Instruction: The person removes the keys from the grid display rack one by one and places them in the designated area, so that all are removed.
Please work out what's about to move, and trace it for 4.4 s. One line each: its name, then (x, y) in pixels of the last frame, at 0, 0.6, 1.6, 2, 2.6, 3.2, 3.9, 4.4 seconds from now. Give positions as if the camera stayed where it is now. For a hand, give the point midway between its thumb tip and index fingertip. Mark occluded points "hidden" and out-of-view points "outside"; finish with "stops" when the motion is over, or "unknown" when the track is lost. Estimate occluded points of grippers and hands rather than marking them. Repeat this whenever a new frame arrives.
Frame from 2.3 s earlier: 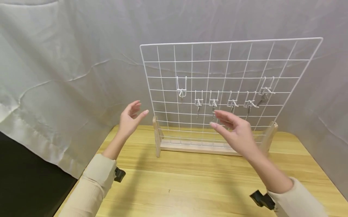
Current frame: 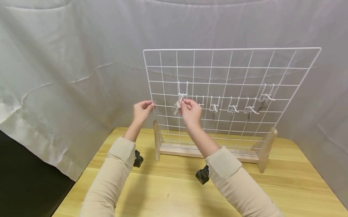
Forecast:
silver key on a ring: (177, 107) (181, 109) (177, 126) (178, 141) (181, 161) (182, 173) (178, 175) (178, 176)
right hand: (181, 101) (183, 102) (179, 121) (179, 135) (182, 155) (183, 167) (181, 171) (180, 170)

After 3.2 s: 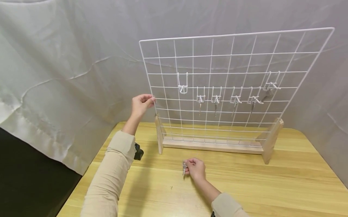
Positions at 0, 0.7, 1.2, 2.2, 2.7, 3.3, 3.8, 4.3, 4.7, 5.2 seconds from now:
silver key on a ring: (200, 106) (200, 106) (200, 106) (200, 106) (200, 106) (200, 106) (200, 105) (199, 110) (201, 111) (201, 113)
right hand: (186, 161) (183, 165) (183, 165) (187, 156) (193, 139) (203, 110) (201, 103) (202, 105) stops

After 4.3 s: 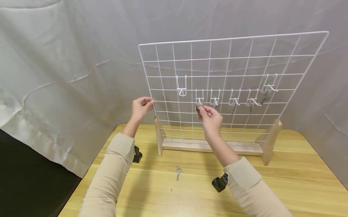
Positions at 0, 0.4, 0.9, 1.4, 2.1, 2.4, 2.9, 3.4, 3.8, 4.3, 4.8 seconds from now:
silver key on a ring: (198, 112) (200, 113) (200, 115) (202, 116) (195, 134) (193, 140) (196, 150) (196, 165) (194, 171) stops
right hand: (201, 107) (202, 108) (202, 109) (203, 109) (197, 130) (197, 136) (198, 146) (197, 161) (195, 166) (196, 168) (195, 170)

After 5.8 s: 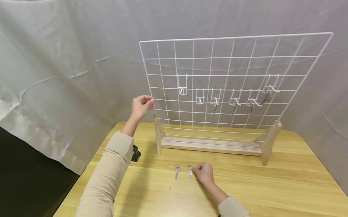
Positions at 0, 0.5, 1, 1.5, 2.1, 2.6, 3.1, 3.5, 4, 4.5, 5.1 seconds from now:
silver key on a ring: (215, 108) (215, 108) (215, 108) (215, 108) (216, 108) (216, 110) (213, 111) (216, 113) (220, 114) (213, 130) (207, 156)
right hand: (194, 171) (204, 153) (213, 129) (218, 111) (216, 106) (218, 107) (216, 107) (220, 107) (223, 108) (214, 126) (210, 150)

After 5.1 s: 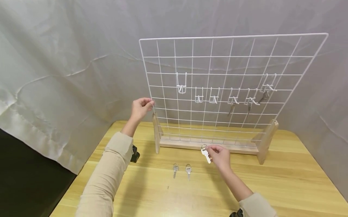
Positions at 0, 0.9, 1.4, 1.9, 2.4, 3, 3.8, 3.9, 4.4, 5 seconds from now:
silver key on a ring: (205, 154) (203, 170) stops
right hand: (208, 148) (207, 167) (207, 167) (206, 168) (207, 167) (208, 169) (232, 124) (234, 119) (235, 106) (235, 105)

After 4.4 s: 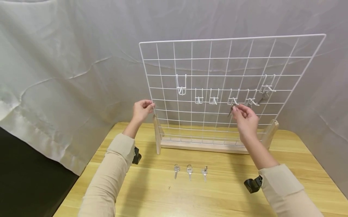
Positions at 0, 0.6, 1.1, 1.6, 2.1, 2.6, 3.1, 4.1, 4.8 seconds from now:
silver key on a ring: (232, 110) (229, 111) (229, 110) (233, 111) (235, 113) (234, 116) (230, 129) (220, 163) (218, 171)
right hand: (235, 107) (235, 106) (233, 105) (238, 106) (241, 107) (239, 110) (234, 124) (224, 159) (221, 167)

